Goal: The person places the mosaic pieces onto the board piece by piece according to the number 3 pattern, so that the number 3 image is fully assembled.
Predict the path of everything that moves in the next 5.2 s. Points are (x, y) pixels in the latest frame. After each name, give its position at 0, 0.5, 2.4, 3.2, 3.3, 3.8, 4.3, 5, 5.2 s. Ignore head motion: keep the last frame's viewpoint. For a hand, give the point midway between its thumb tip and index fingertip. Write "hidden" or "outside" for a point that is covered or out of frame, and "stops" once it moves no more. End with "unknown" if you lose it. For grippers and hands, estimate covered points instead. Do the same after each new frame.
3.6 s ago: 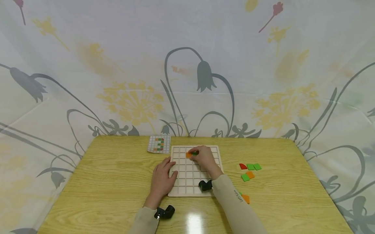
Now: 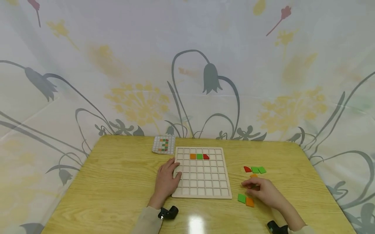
green square mosaic tile: (242, 198) (242, 198) (243, 193) (231, 180) (229, 178) (221, 170) (214, 164) (208, 163) (208, 162)
right hand: (244, 187) (242, 193) (240, 192) (229, 180) (227, 178) (220, 169) (212, 164) (207, 162) (207, 162)

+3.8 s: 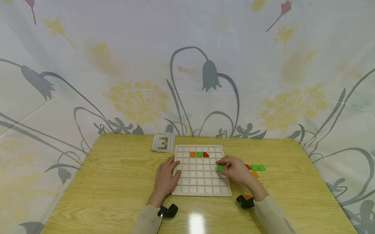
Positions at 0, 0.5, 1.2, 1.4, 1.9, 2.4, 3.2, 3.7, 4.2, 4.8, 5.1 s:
green square mosaic tile: (220, 168) (213, 162) (207, 161) stops
right hand: (219, 168) (212, 162) (206, 160) (206, 160) (207, 160) (208, 159) (208, 159) (217, 156) (235, 158) (248, 162) (252, 165)

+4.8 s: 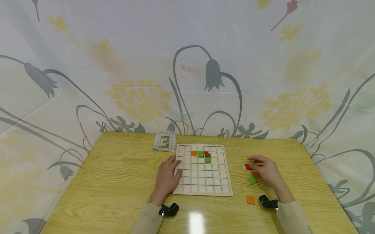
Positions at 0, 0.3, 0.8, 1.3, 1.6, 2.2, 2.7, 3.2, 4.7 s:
orange square mosaic tile: (256, 175) (256, 175) (256, 175) (258, 177) (259, 176) (261, 178) (261, 177) (254, 173) (217, 167)
right hand: (250, 162) (254, 165) (256, 171) (256, 176) (257, 176) (260, 176) (260, 176) (252, 172) (216, 168)

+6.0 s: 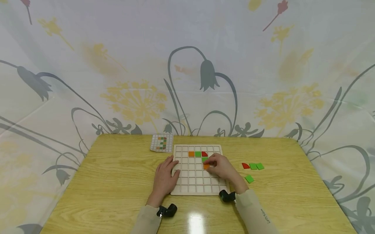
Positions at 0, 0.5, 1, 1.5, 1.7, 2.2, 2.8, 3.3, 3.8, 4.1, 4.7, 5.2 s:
right hand: (207, 166) (206, 167) (206, 167) (206, 166) (207, 165) (212, 160) (220, 160) (228, 163) (239, 169) (245, 173) (251, 178) (251, 178)

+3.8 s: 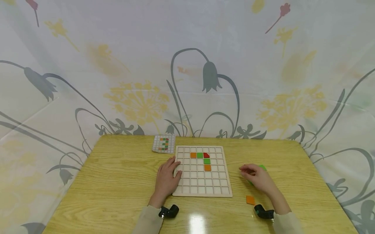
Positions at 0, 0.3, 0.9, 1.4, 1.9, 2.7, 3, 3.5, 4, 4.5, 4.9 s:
green square mosaic tile: hidden hidden (255, 183) (255, 183) (255, 184) (255, 184) (255, 183) (254, 182) (251, 178) (244, 174) (238, 172)
right hand: (241, 170) (247, 175) (253, 180) (253, 179) (253, 181) (253, 184) (253, 183) (253, 181) (250, 177) (243, 173) (238, 171)

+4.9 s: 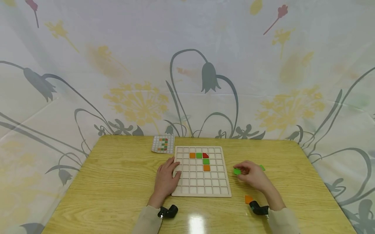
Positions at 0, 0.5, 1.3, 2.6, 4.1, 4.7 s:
green square mosaic tile: (237, 172) (226, 171) (216, 169) (202, 168) stops
right hand: (237, 171) (226, 171) (215, 169) (202, 167) stops

